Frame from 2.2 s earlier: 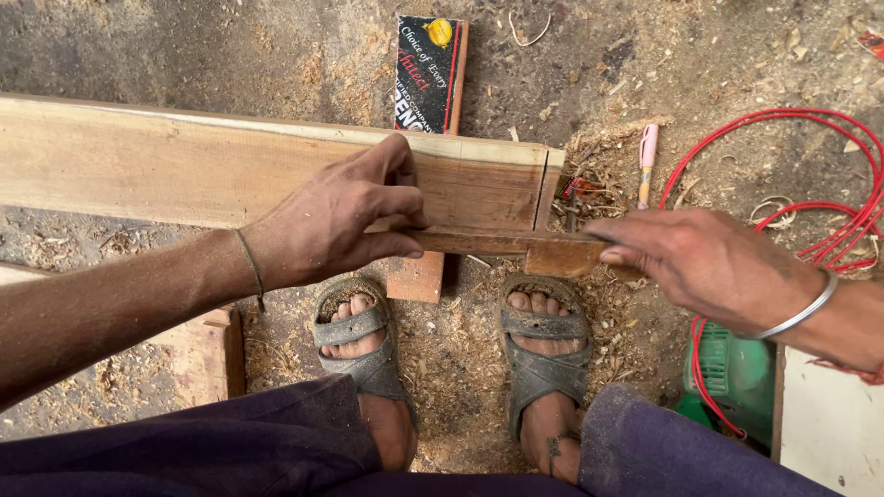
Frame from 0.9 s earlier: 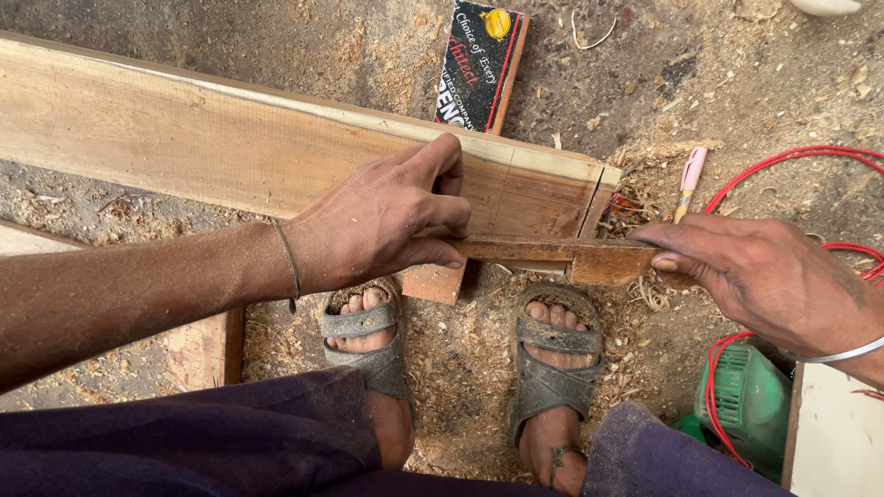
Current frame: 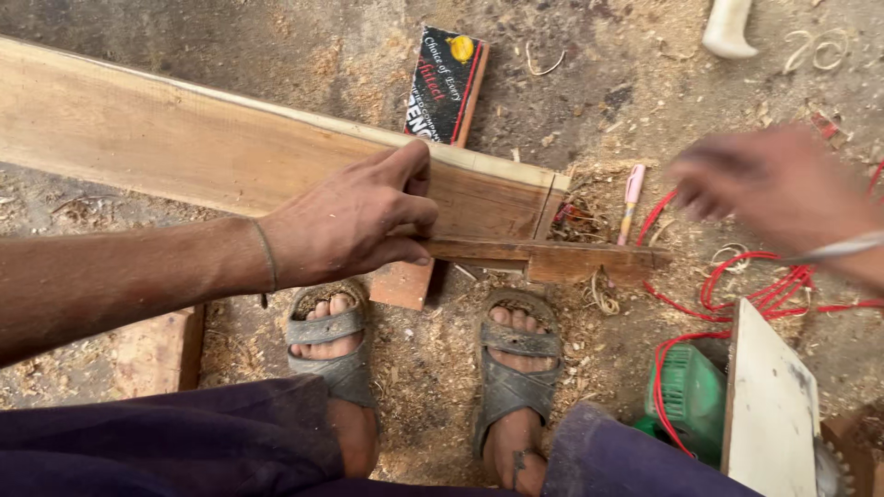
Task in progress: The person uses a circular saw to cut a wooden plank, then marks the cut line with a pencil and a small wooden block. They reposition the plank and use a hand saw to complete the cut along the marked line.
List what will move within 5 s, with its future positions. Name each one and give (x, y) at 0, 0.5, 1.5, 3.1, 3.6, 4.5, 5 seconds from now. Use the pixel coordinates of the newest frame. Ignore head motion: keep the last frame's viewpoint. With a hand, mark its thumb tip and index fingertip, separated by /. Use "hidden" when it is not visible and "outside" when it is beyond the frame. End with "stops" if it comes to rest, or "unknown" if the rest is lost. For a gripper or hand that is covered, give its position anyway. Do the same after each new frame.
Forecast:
pink pen: (630, 204) (635, 202) (565, 192) (579, 273) (577, 275) stops
left hand: (426, 269)/(411, 238) (422, 271)/(415, 236) (420, 277)/(415, 242) (435, 247)/(445, 220) (442, 254)/(448, 223) (419, 269)/(420, 235) (417, 270)/(420, 238)
right hand: (671, 171)/(666, 177) (630, 205)/(637, 214) (555, 221)/(530, 203) (561, 278)/(530, 224) unknown

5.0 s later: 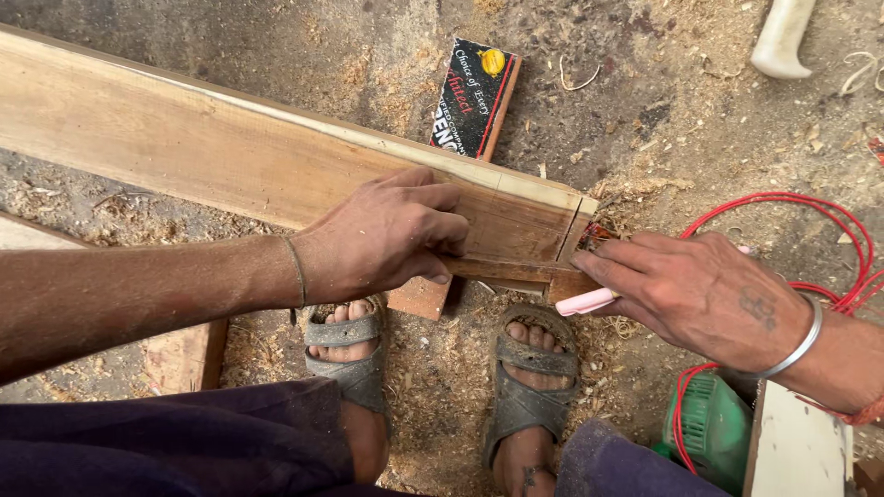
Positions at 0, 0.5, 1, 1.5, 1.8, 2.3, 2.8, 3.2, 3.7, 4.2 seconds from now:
pink pen: (594, 300) (594, 299) (594, 300) (593, 299) (594, 299) (595, 298) (652, 207) (671, 220) (567, 247) (579, 254)
left hand: (438, 284)/(443, 253) (438, 286)/(442, 253) (439, 286)/(444, 254) (451, 285)/(487, 244) (445, 282)/(478, 257) (445, 283)/(474, 257) (445, 283)/(477, 258) (447, 286)/(477, 259) stops
right hand: (613, 313)/(579, 254) (613, 312)/(577, 252) (610, 313)/(576, 253) (613, 313)/(575, 253) (616, 310)/(575, 251) (618, 310)/(576, 252) (637, 229)/(634, 213) (626, 239)/(604, 229) (543, 269)/(517, 242) (563, 279)/(532, 255)

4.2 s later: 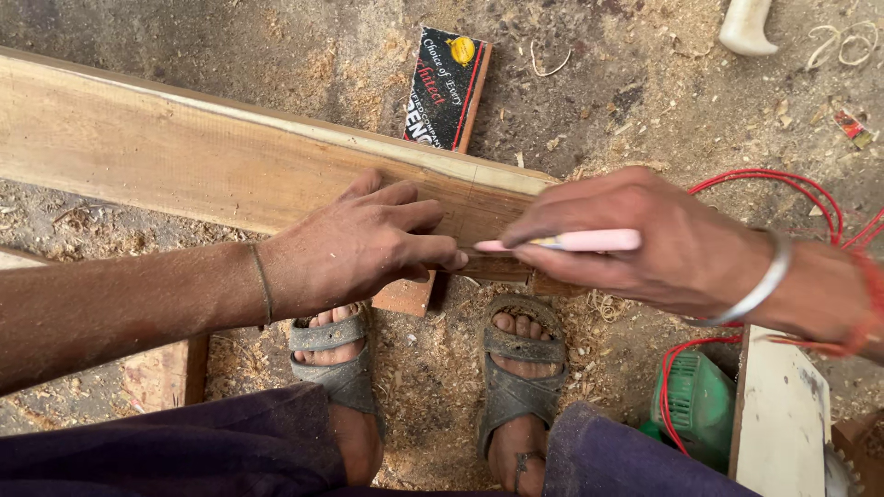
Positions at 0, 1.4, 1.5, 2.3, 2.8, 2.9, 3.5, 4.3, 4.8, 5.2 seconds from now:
dark carved wooden template strip: (525, 273) (530, 266) (533, 264) (526, 252) (516, 257) (516, 257) (518, 258) (522, 253) stops
pink pen: (557, 242) (605, 249) (626, 249) (594, 273) (577, 281) (576, 281) (576, 281) (582, 275) stops
left hand: (428, 280)/(454, 257) (427, 277)/(452, 256) (428, 277)/(451, 256) (424, 228)/(419, 200) (418, 217)/(415, 191) stops
right hand: (542, 268)/(511, 245) (578, 273)/(550, 250) (592, 272)/(565, 246) (590, 303)/(590, 259) (571, 312)/(573, 271) (570, 313)/(574, 274) (570, 313)/(575, 270) (578, 308)/(570, 260) stops

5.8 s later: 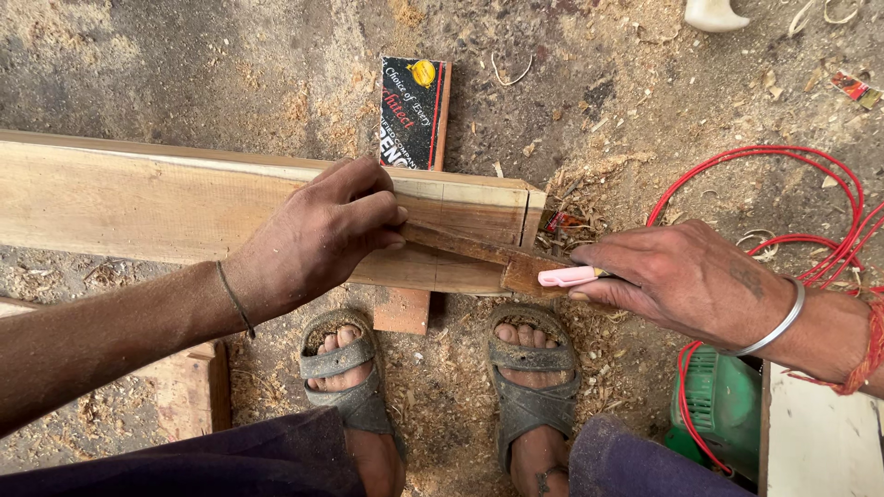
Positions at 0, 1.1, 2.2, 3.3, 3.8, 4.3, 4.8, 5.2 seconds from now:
pink pen: (577, 275) (578, 277) (529, 219) (577, 227) (565, 213) (547, 206) (548, 221) (547, 239)
left hand: (399, 243)/(392, 219) (366, 239)/(427, 234) (365, 255)/(428, 238) (370, 250)/(426, 238) (369, 253)/(429, 238) (371, 256)/(431, 238) (374, 243)/(430, 232) (386, 212)/(429, 211)
right hand: (577, 308)/(557, 261) (581, 306)/(567, 261) (514, 242)/(480, 216) (542, 259)/(507, 237) (541, 247)/(506, 222) (514, 241)/(484, 219) (510, 243)/(500, 224) (559, 276)/(559, 227)

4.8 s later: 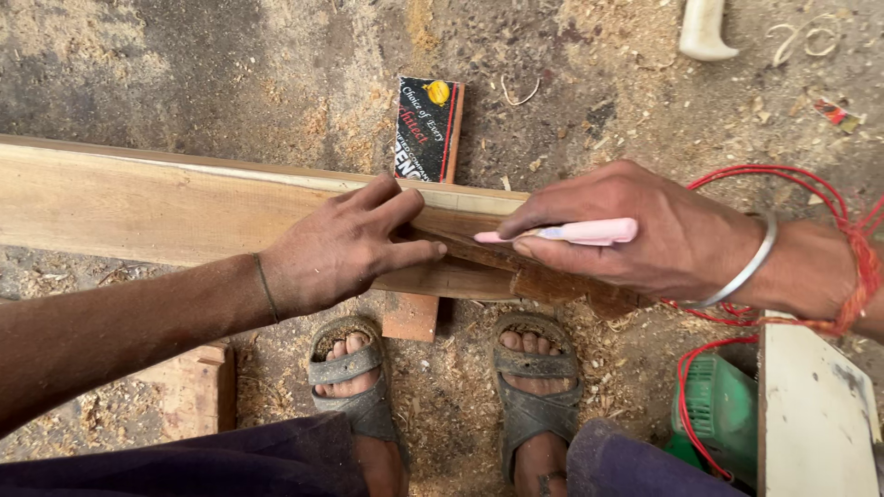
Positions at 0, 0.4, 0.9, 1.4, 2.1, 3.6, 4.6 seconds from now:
long light wooden plank: (232, 211) (232, 211) (232, 211) (208, 191) (158, 167) (247, 247) (212, 188)
dark carved wooden template strip: (519, 272) (523, 270) (640, 74) (600, 84) stops
pink pen: (557, 233) (552, 252) (696, 51) (566, 136) (543, 108) (535, 199) (503, 139)
left hand: (386, 253)/(440, 243) (398, 223)/(439, 223) (342, 135)/(340, 95) (326, 178)/(322, 151) (302, 208)/(265, 128) (243, 300)/(217, 185) (193, 255)/(182, 117)
right hand: (521, 253)/(510, 236) (563, 286)/(563, 240) (688, 108)/(715, 58) (539, 188)/(558, 154) (530, 204)/(541, 102) (542, 292)/(521, 175) (512, 239)/(506, 103)

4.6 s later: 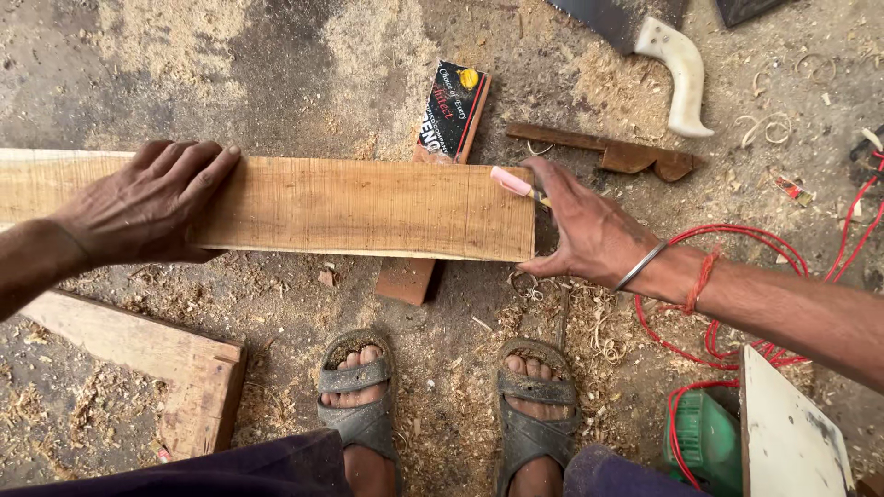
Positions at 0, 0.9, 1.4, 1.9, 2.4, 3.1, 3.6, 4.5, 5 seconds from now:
long light wooden plank: (256, 204) (282, 260) (309, 281) (307, 259) (285, 243) (272, 210) (122, 190) (130, 230) (130, 230)
pink pen: (522, 188) (524, 260) (528, 282) (526, 237) (502, 218) (663, 233) (682, 310) (547, 73) (547, 73)
wooden block with black printed label: (445, 138) (445, 138) (439, 177) (442, 162) (439, 172) (446, 155) (434, 143) stops
short tapered wooden piece: (149, 353) (149, 353) (149, 353) (149, 353) (149, 353) (149, 353) (149, 353) (149, 353) (130, 321)
left hand: (226, 262)/(248, 140) (408, 186)/(439, 140) (461, 191)/(505, 174) (455, 193)/(484, 162) (445, 182)/(457, 150) (474, 145)/(475, 118) (421, 186)/(432, 143) (399, 213)/(406, 162) (261, 344)/(215, 291)
right hand: (523, 275)/(528, 159) (525, 346)/(529, 221) (540, 369)/(539, 246) (545, 335)/(539, 218) (515, 320)/(515, 207) (665, 255)/(663, 229) (721, 330)/(713, 289) (641, 94)/(656, 52) (549, 365)/(554, 324)

